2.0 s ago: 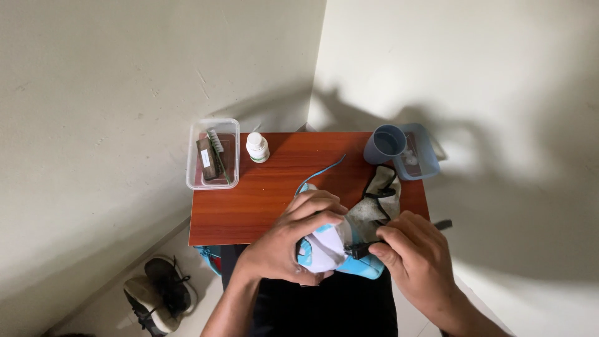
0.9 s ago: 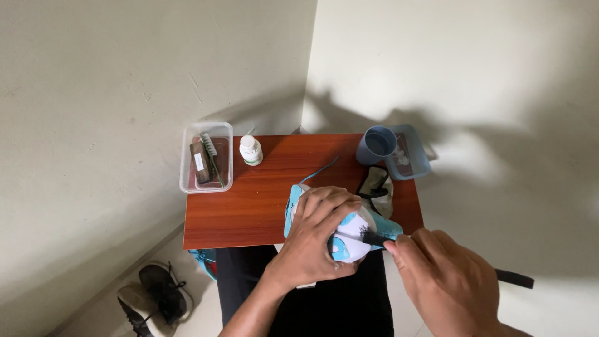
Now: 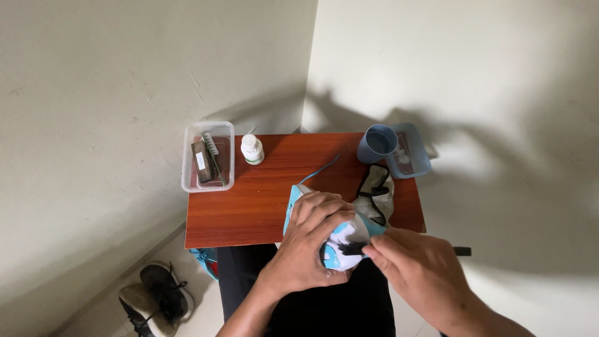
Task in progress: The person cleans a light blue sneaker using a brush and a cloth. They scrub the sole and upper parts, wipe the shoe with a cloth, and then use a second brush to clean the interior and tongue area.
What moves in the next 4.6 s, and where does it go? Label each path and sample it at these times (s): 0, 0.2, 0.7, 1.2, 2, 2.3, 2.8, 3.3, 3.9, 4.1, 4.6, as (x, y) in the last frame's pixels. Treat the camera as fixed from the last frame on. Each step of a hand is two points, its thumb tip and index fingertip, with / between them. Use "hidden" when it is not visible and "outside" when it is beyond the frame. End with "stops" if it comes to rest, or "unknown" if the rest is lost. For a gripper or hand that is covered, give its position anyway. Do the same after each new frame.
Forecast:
light blue sneaker: (337, 234) (333, 233) (315, 248) (312, 245) (310, 200) (314, 196) (309, 186) stops
black long-handled brush: (404, 250) (413, 242) (351, 214) (348, 194) (326, 221) (309, 219) (298, 201) (227, 160) (219, 170) stops
left hand: (351, 269)/(354, 216) (345, 257)/(340, 211) (310, 294)/(314, 225) (302, 297)/(304, 227) (297, 247)/(263, 227) (300, 242)/(277, 222) (285, 241)/(264, 222) (223, 194)/(229, 180) (244, 194)/(244, 179) (302, 201)/(297, 185) (370, 221)/(369, 201)
right hand: (368, 249)/(382, 252) (369, 239)/(389, 244) (337, 238)/(342, 228) (335, 196)/(342, 205) (319, 233)/(308, 220) (303, 226)/(297, 225) (305, 207)/(308, 208) (236, 182)/(234, 169) (259, 189)/(256, 167) (323, 192)/(318, 174) (379, 204)/(374, 199)

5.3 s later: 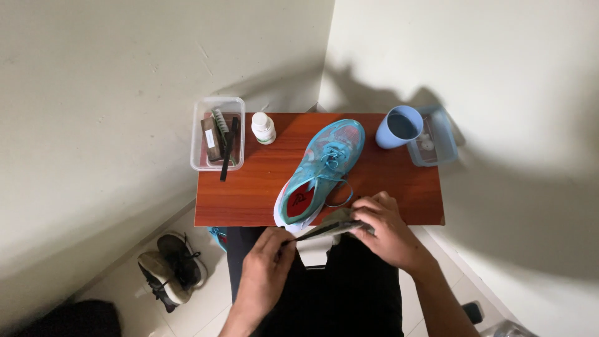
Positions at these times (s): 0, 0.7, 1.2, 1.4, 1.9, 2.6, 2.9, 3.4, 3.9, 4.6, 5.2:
light blue sneaker: (320, 174) (320, 174) (322, 168) (324, 166) (323, 164) (311, 185) hidden hidden hidden hidden hidden
grey cloth with black trim: (329, 226) (290, 211) (298, 206) (300, 204) (296, 202) (307, 172) (345, 165) (393, 167) (363, 160) (376, 159) (366, 166)
left hand: (293, 245)/(295, 242) (252, 181)/(234, 166) (312, 222)/(280, 200) (310, 218)/(282, 197) (310, 216)/(279, 195) (311, 203)/(302, 162) (355, 201)/(348, 154) (375, 178)/(370, 146) (368, 164)/(372, 137) (381, 171)/(380, 150) (367, 170)/(369, 156)
right hand: (350, 230)/(354, 223) (323, 209)/(323, 205) (324, 216)/(312, 200) (324, 204)/(314, 189) (323, 203)/(305, 169) (317, 193)/(337, 185) (343, 182)/(367, 155) (436, 195)/(462, 140) (348, 163)/(377, 129) (381, 160)/(388, 139) (376, 159)/(380, 127)

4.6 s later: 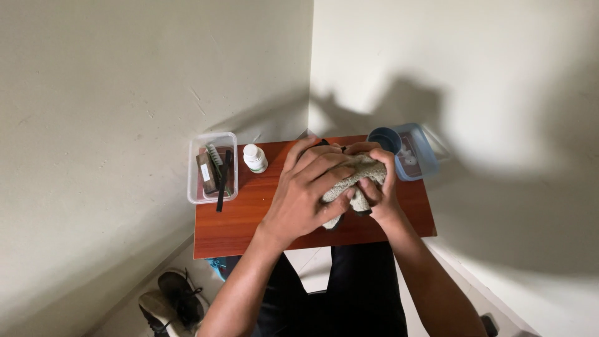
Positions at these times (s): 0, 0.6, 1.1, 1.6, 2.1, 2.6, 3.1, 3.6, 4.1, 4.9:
light blue sneaker: hidden hidden (322, 209) (325, 207) (329, 205) (307, 170) (313, 172) (277, 197) (285, 207) (293, 196)
grey cloth with black trim: (355, 180) (347, 187) (345, 178) (331, 181) (317, 182) (330, 181) (321, 218) (367, 217) (389, 211) (394, 197)
left hand: (358, 191)/(356, 172) (348, 191)/(348, 178) (345, 192)/(346, 169) (338, 223)/(315, 151) (340, 232)/(298, 147) (327, 219)/(291, 143) (321, 198)/(291, 145) (271, 216)/(232, 177) (258, 243)/(232, 217) (271, 254)/(247, 230)
right hand: (361, 180)/(366, 160) (355, 180)/(356, 150) (348, 187)/(354, 156) (357, 178)/(358, 168) (325, 199)/(314, 166) (335, 202)/(336, 208) (339, 226)/(342, 231) (392, 215)/(395, 203) (403, 209)/(402, 199) (424, 212)/(414, 199)

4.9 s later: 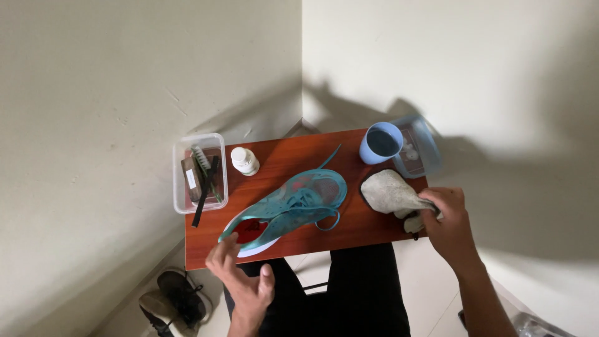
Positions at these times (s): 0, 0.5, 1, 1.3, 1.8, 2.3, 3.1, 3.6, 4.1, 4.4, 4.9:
light blue sneaker: (285, 210) (285, 210) (285, 210) (285, 210) (286, 210) (281, 219) (264, 242) (274, 223) (279, 218) (276, 218) (277, 224)
left hand: (267, 268)/(240, 242) (379, 236)/(377, 220) (366, 232)/(366, 213) (267, 222)/(275, 202) (282, 226)/(272, 210) (270, 212)/(266, 222) (269, 211)/(266, 225) (275, 224)/(276, 206) (271, 218)/(271, 205) (269, 215)/(272, 207) (285, 219)/(290, 218)
right hand: (429, 212)/(418, 199) (436, 207)/(423, 208) (392, 222)/(396, 208) (324, 220)/(320, 203) (331, 207)/(330, 204) (342, 210)/(342, 198) (315, 254)/(307, 245) (287, 252)/(285, 246) (288, 210)/(290, 190) (303, 214)/(300, 207) (307, 227)/(303, 226)

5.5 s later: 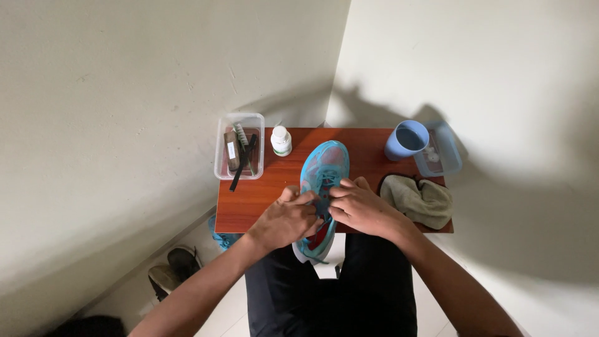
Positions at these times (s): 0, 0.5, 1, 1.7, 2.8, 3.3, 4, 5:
light blue sneaker: (321, 198) (322, 198) (318, 198) (325, 194) (323, 198) (324, 199) (323, 197) (319, 177)
left hand: (321, 218)/(306, 225) (317, 204)/(315, 205) (321, 174)/(313, 178) (321, 167)/(311, 179) (332, 183)/(327, 184) (328, 188)/(321, 194) (318, 211)/(313, 198) (306, 217)/(293, 193)
right hand: (332, 208)/(339, 212) (332, 213)/(348, 223) (312, 210)/(326, 202) (301, 236)/(302, 243) (329, 225)/(327, 222) (344, 242)/(341, 223) (329, 242)/(321, 236) (349, 206)/(352, 184)

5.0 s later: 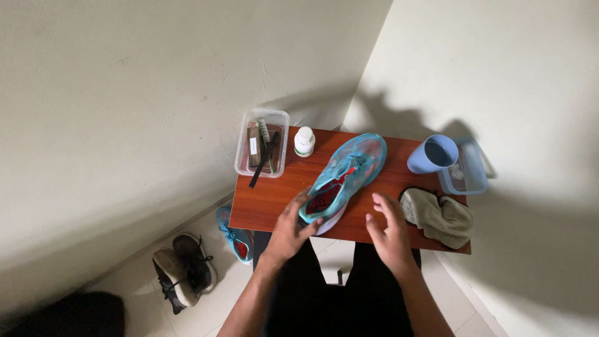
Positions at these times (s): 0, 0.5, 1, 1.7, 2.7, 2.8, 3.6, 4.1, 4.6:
light blue sneaker: (343, 183) (346, 196) (352, 206) (348, 198) (354, 200) stops
green brush with white bristles: (266, 142) (266, 142) (266, 142) (266, 142) (272, 142) (274, 142) (272, 124) (281, 139) (338, 155)
left hand: (326, 222)/(314, 195) (301, 194)/(289, 175) (321, 253)/(301, 197) (320, 245)/(306, 215) (268, 169)/(267, 157) (268, 168)/(267, 157) (271, 166)/(263, 158) (278, 163)/(279, 151) (350, 176)/(337, 141)
right hand: (369, 215)/(376, 194) (363, 215)/(377, 185) (368, 225)/(384, 199) (369, 220)/(382, 201) (273, 143)/(277, 126) (273, 141)/(281, 119) (266, 112)/(274, 110) (280, 143)/(283, 133) (343, 157)/(330, 152)

